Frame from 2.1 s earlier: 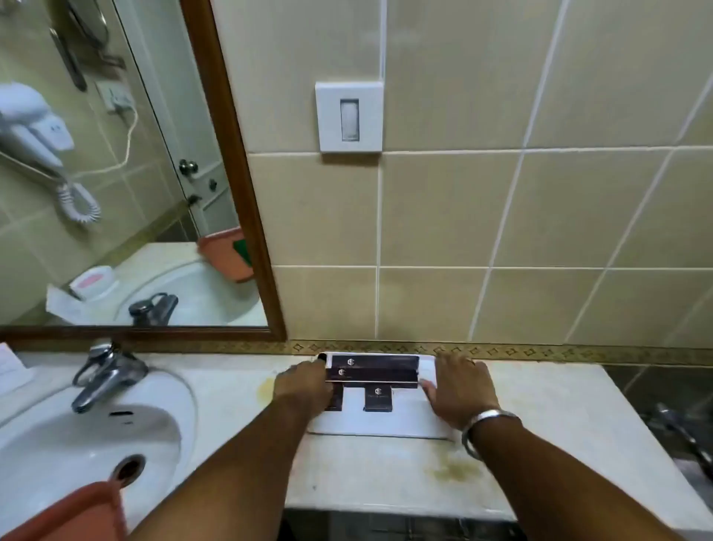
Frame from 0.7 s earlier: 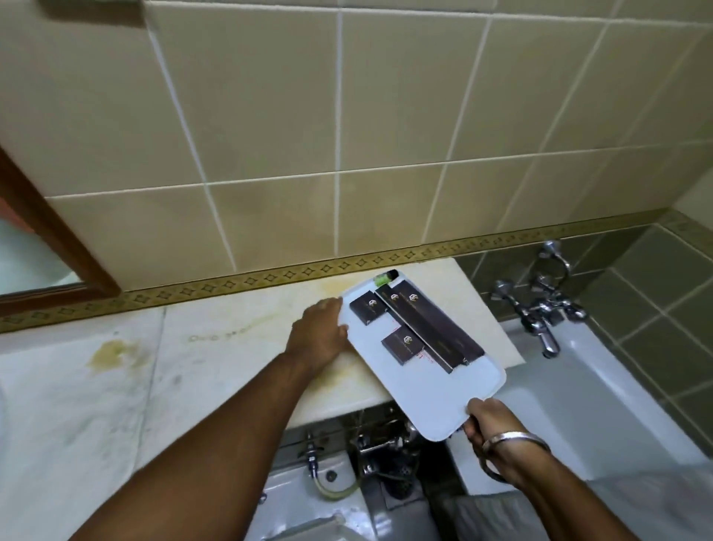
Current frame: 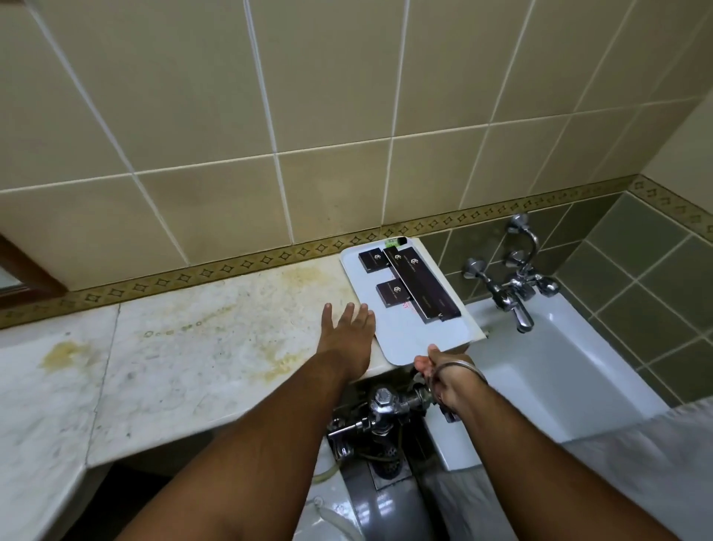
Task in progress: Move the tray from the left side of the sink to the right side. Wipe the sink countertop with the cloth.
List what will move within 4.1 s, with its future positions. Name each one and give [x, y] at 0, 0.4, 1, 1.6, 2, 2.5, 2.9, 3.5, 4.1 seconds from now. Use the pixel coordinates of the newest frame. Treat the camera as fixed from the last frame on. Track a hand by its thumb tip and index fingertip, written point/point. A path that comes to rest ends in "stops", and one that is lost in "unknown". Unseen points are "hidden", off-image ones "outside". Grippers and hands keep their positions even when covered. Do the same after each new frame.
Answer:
white tray with dark toiletry boxes: [405, 299] [409, 282] stops
folded green cloth: hidden outside outside outside [36, 443] [222, 340] [215, 315] [215, 355] [209, 334]
left hand: [353, 340]/[368, 305] [230, 383]/[228, 333] outside outside [23, 426]/[37, 423] [37, 407]/outside [46, 405]/outside stops
right hand: [430, 348]/[427, 351] [320, 403]/[327, 369] outside outside [134, 402]/[128, 394] [239, 337]/[251, 293] [213, 314]/[229, 287] [228, 368]/[214, 351] [221, 339]/[211, 319]

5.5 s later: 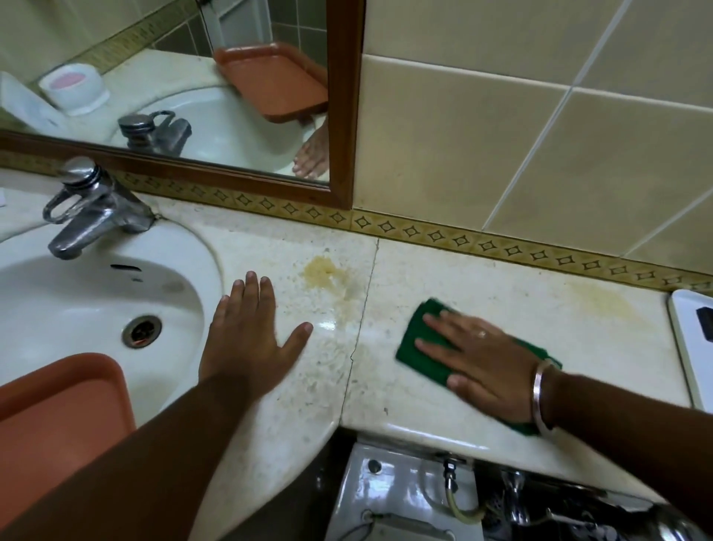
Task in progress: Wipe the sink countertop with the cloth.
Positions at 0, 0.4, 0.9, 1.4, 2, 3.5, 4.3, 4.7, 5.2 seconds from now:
folded green cloth: [474, 364] [427, 365] [360, 273] [375, 336] [377, 288] [407, 319] [652, 464] [627, 340] [589, 372]
left hand: [304, 321]/[262, 277] [309, 327]/[266, 277] [281, 243]/[251, 213] [276, 245]/[252, 215] [277, 244]/[251, 214] [277, 244]/[253, 215] [459, 321]/[442, 274] [462, 316]/[445, 274] [463, 315]/[447, 273]
right hand: [445, 374]/[419, 335] [388, 373]/[371, 333] [327, 267]/[311, 242] [361, 358]/[327, 336] [348, 288]/[327, 261] [377, 324]/[354, 291] [618, 443]/[624, 392] [607, 306]/[643, 297] [545, 352]/[548, 313]

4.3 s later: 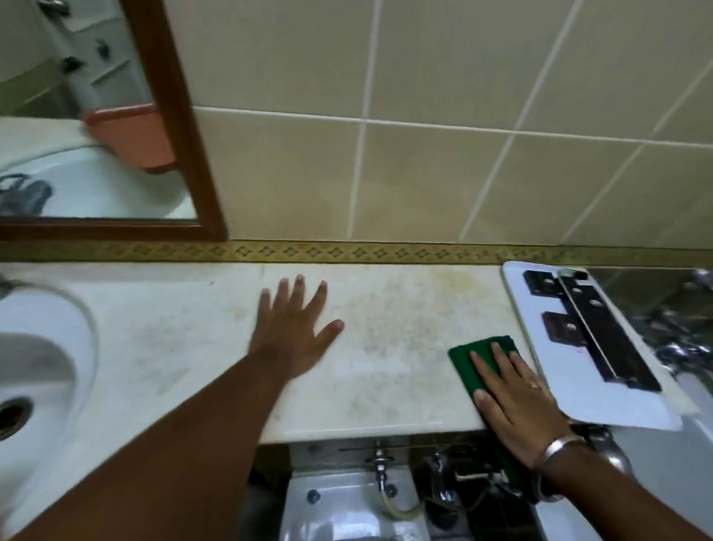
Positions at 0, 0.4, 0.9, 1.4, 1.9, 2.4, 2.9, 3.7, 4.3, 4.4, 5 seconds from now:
folded green cloth: [501, 396] [477, 313] [443, 354] [443, 356] [475, 354] [480, 328] [482, 318] [470, 347] [381, 336] [359, 333] [199, 311]
left hand: [341, 318]/[325, 282] [343, 314]/[329, 282] [343, 312]/[330, 281] [342, 313]/[330, 280] [342, 314]/[329, 283] [343, 312]/[329, 281] [343, 313]/[329, 284] [342, 312]/[329, 282] [360, 362]/[366, 319] [334, 372]/[339, 323] [164, 344]/[157, 294]
right hand: [476, 387]/[475, 345] [461, 283]/[486, 271] [417, 330]/[417, 297] [414, 334]/[412, 304] [446, 330]/[444, 299] [460, 293]/[483, 277] [462, 287]/[478, 267] [444, 323]/[440, 292] [428, 348]/[415, 307] [393, 328]/[384, 294] [242, 323]/[223, 286]

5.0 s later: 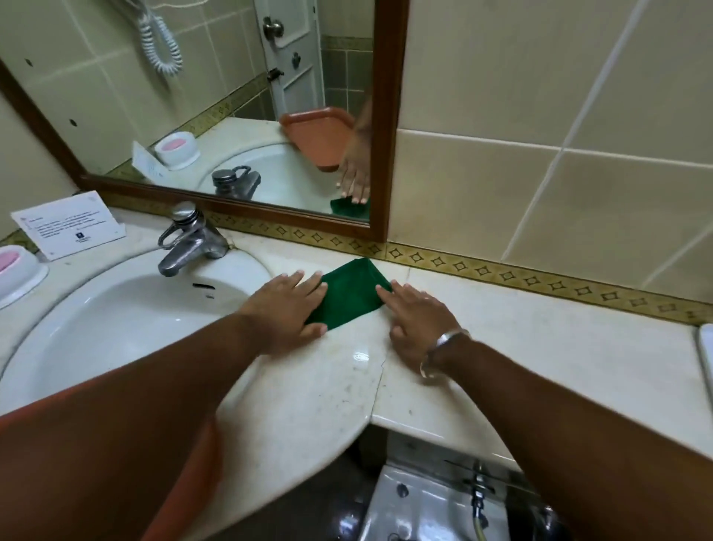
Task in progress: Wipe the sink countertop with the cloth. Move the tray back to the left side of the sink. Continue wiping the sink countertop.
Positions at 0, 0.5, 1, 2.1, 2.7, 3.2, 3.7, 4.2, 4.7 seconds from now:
white tray with dark toiletry boxes: [707, 351] [707, 351] outside [520, 334] stops
folded green cloth: [340, 296] [319, 288] [319, 288] [319, 288] [333, 294] [338, 288] [532, 386] outside outside
left hand: [328, 323]/[326, 279] outside/[667, 360] [691, 363]/[686, 373] [455, 366]/[470, 375] [314, 312]/[290, 314] [302, 305]/[295, 309] [522, 393]/[537, 385] [670, 452]/[659, 421] [672, 497]/[648, 436]
right hand: [390, 321]/[378, 284] outside outside [635, 402]/[619, 395] [361, 283]/[385, 290] [375, 278]/[386, 291] [667, 447]/[673, 448] outside outside

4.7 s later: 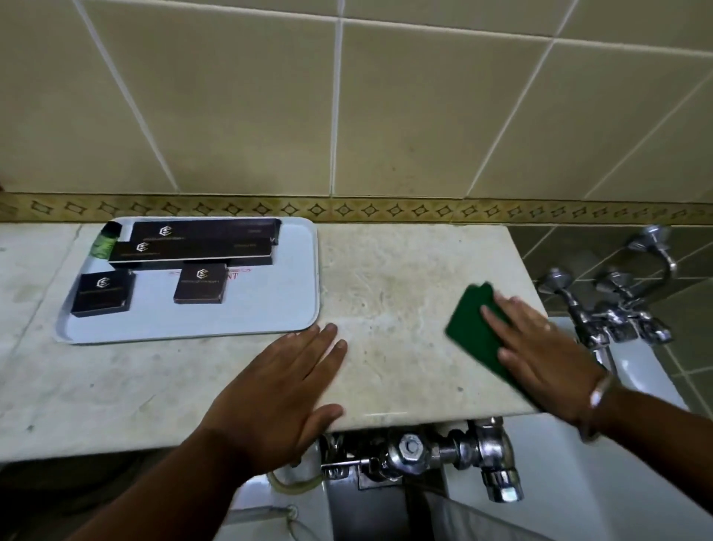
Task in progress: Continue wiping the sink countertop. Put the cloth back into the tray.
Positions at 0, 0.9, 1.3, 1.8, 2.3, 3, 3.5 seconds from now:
folded green cloth: [501, 340] [417, 308] [477, 257] [475, 264] [474, 277] [405, 358] [401, 350]
left hand: [337, 405]/[336, 347] [333, 405]/[335, 348] [332, 404]/[335, 347] [330, 403]/[333, 346] [331, 405]/[334, 346] [377, 350]/[344, 369] [350, 352]/[342, 355]
right hand: [496, 346]/[480, 305] [389, 322]/[382, 277] [446, 251]/[456, 221] [453, 257]/[457, 228] [450, 274]/[441, 241] [481, 383]/[501, 364] [456, 416]/[457, 406]

